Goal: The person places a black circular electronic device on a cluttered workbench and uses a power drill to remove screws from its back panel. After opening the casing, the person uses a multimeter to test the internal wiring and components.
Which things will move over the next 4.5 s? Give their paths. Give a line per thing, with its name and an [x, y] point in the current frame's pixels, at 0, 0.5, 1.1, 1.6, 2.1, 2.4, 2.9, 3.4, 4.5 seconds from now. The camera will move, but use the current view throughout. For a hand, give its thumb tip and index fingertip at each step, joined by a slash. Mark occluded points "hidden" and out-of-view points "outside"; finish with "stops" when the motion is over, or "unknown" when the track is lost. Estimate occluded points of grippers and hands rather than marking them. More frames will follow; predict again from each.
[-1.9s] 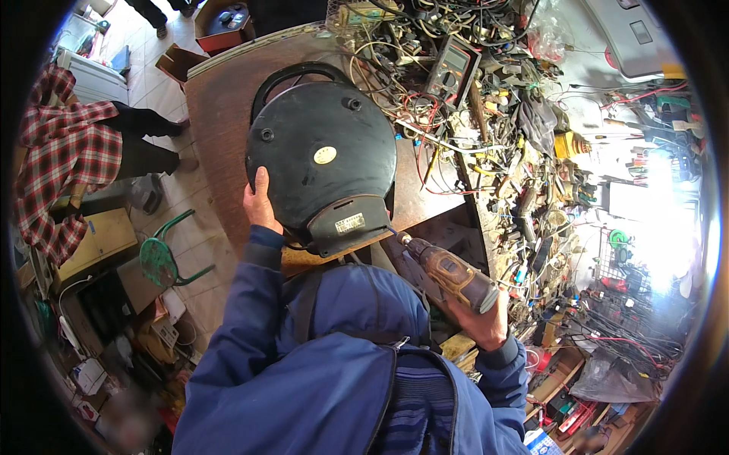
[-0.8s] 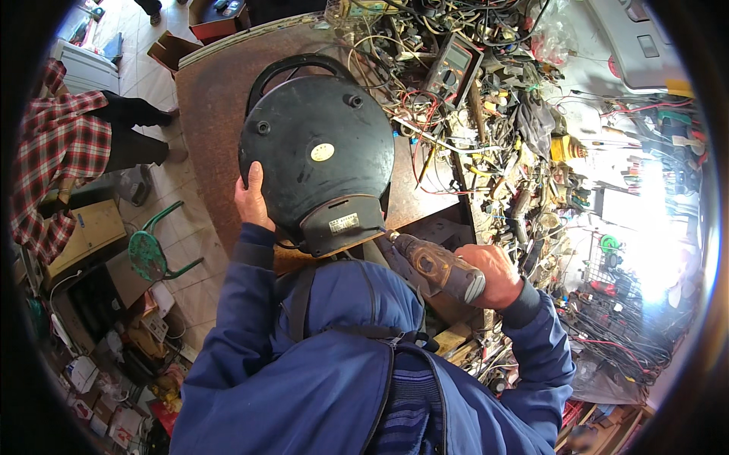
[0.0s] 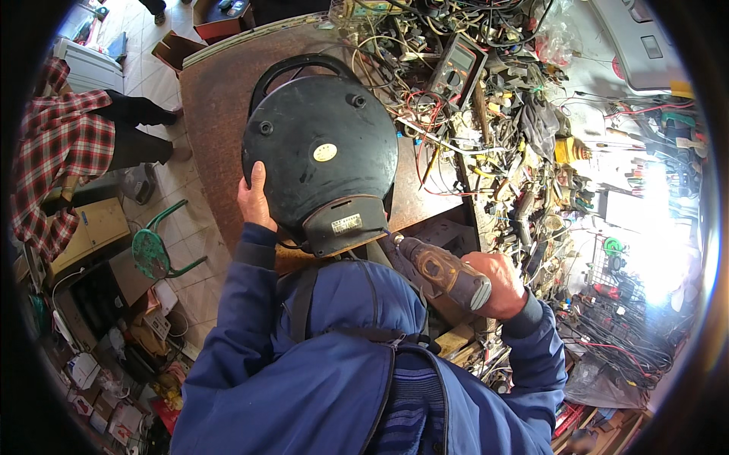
round black electric griddle: [322, 155] [321, 147] [316, 126] stops
cordless power drill: [441, 271] [446, 264] [459, 248] [382, 262] [349, 275] [349, 266] [352, 268] [358, 268] [512, 206]
left hand: [257, 165]/[261, 165] [253, 160]/[255, 160] [248, 139]/[251, 141] [270, 150]/[259, 148] [271, 148]/[255, 150] [272, 150]/[256, 151] [271, 149]/[256, 151] [272, 150]/[257, 151] [311, 214]/[284, 178]
right hand: [454, 293]/[462, 277] [456, 289]/[463, 274] [467, 276]/[458, 255] [401, 291]/[392, 267] [374, 295]/[375, 263] [373, 286]/[379, 257] [373, 290]/[385, 264] [380, 293]/[388, 268] [491, 228]/[492, 218]

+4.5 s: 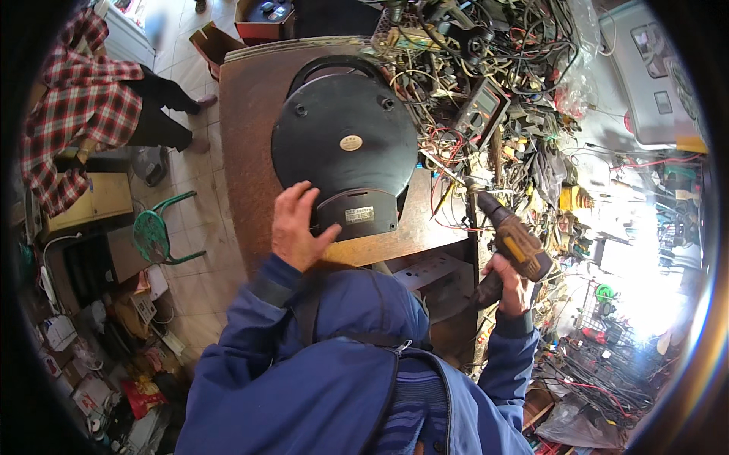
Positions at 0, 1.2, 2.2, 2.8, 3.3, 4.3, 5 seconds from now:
cordless power drill: [516, 242] [509, 193] stops
black cover panel with label: [359, 214] [370, 211] [369, 209] [374, 219] [382, 222] [379, 156] [269, 76]
left hand: [330, 226]/[312, 187] [352, 235]/[353, 197] [354, 229]/[351, 205] [353, 235]/[353, 208] [345, 236]/[352, 210] [283, 152]/[287, 137] [243, 92]/[240, 89]
right hand: [495, 260]/[496, 251] [425, 236]/[437, 194] [374, 227]/[376, 205] [379, 232]/[377, 213] [391, 234]/[388, 209] [412, 175]/[404, 142] [414, 301]/[427, 285]

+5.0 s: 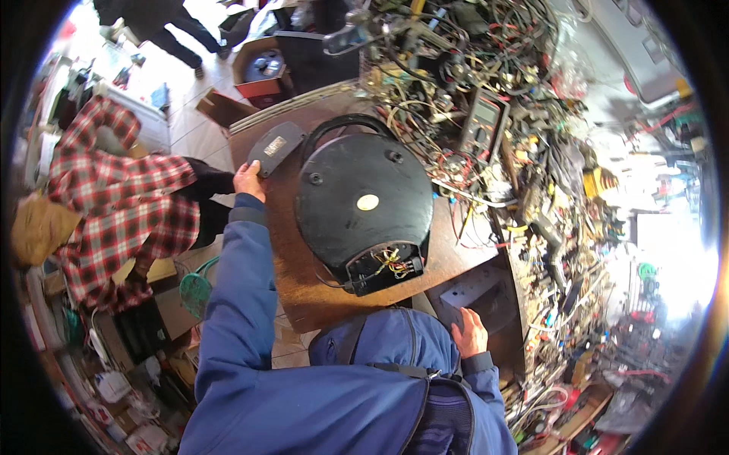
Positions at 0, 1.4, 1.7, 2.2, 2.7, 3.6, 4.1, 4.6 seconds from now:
black cover panel with label: [275, 147] [285, 134] stops
black and red wired switch: [415, 264] [415, 264] [415, 264] [415, 264] [415, 264] [412, 263] [413, 262] [394, 281]
left hand: [257, 160]/[254, 157] [323, 285]/[317, 283] [330, 274]/[318, 269] [330, 275]/[318, 269] [328, 277]/[314, 270] [335, 282]/[310, 271] [340, 280]/[317, 268] [408, 291]/[389, 274]
right hand: [454, 326]/[464, 309] [427, 262]/[420, 256] [428, 255]/[417, 252] [426, 254]/[416, 252] [426, 254]/[416, 252] [412, 277]/[412, 262] [415, 273]/[419, 262] [411, 300]/[407, 284]

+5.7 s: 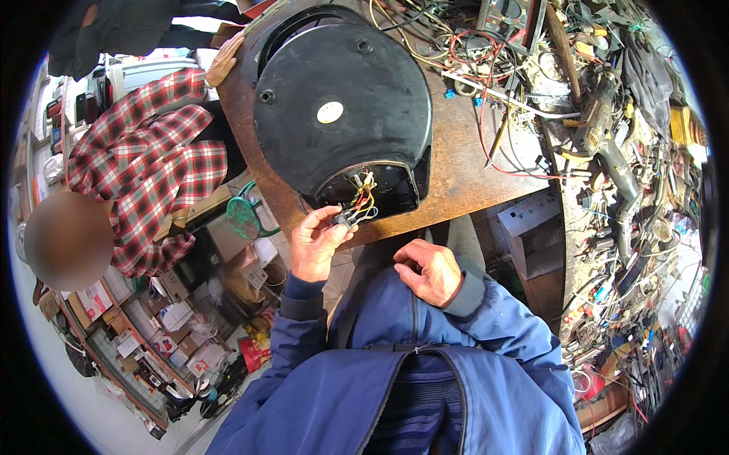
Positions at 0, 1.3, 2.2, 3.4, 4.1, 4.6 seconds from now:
black and red wired switch: [341, 220] [348, 220] [344, 212] [408, 207] stops
left hand: [342, 227]/[339, 208] [346, 229]/[340, 209] [328, 216]/[337, 216] [373, 245]/[359, 228] [358, 231]/[344, 247] [375, 212]/[367, 228]
right hand: [400, 269]/[400, 261] [405, 265]/[405, 258] [403, 262]/[403, 255] [531, 68]/[534, 66] [538, 53]/[546, 59] [566, 81]/[563, 101]

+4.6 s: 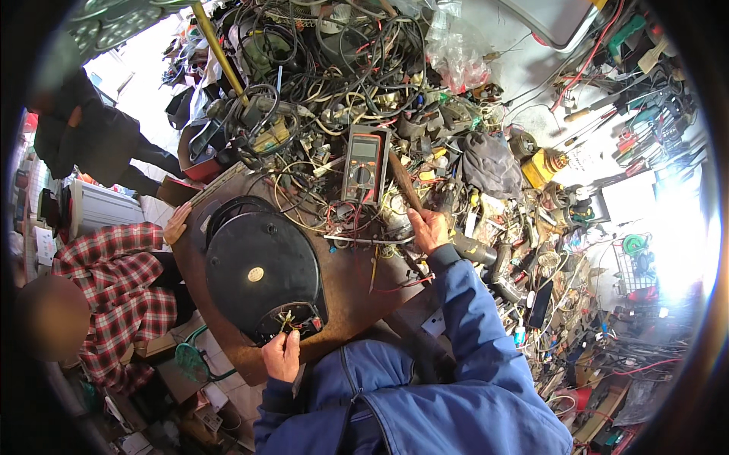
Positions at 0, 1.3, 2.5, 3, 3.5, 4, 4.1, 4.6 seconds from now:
digital multimeter: [364, 166] [376, 159] [373, 64] [402, 61] [372, 166] [355, 176] stops
red and black test leads: [375, 267] [375, 267] [348, 203] [311, 214] [311, 266] [294, 297] [295, 297] [341, 297]
left hand: [295, 335]/[293, 347] [353, 229]/[328, 201] [361, 226]/[357, 217] [310, 211]/[326, 233] [310, 273]/[340, 274] [293, 304]/[302, 298] [294, 302]/[304, 298] [308, 280]/[336, 266]
right hand: [409, 212]/[413, 225] [393, 176]/[400, 180] [410, 85]/[396, 114] [432, 82]/[419, 104] [387, 182]/[395, 186] [373, 190]/[382, 199] [361, 230]/[372, 235] [357, 321]/[366, 342]

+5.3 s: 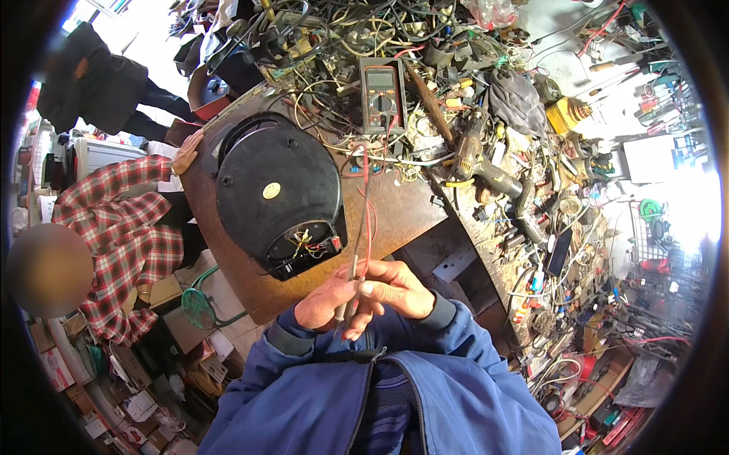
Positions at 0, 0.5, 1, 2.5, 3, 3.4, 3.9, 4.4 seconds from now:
black and red wired switch: [334, 243] [334, 243] [334, 243] [334, 243] [334, 243] [335, 238] [287, 270] [297, 271]
red and black test leads: [357, 273] [368, 243] [338, 292] [433, 233] [393, 235] [412, 231] [408, 237] [420, 232]
left hand: [353, 281]/[377, 294] [305, 289]/[309, 270] [343, 326]/[358, 310] [340, 292]/[338, 285] [319, 281]/[310, 267] [338, 251]/[334, 229] [292, 278]/[284, 260] [302, 280]/[292, 263]
right hand: [362, 283]/[342, 278] [500, 256]/[479, 258] [371, 326]/[358, 313] [419, 250]/[415, 248] [390, 235]/[389, 229] [393, 235]/[390, 233] [384, 236]/[384, 229] [389, 230]/[389, 225]

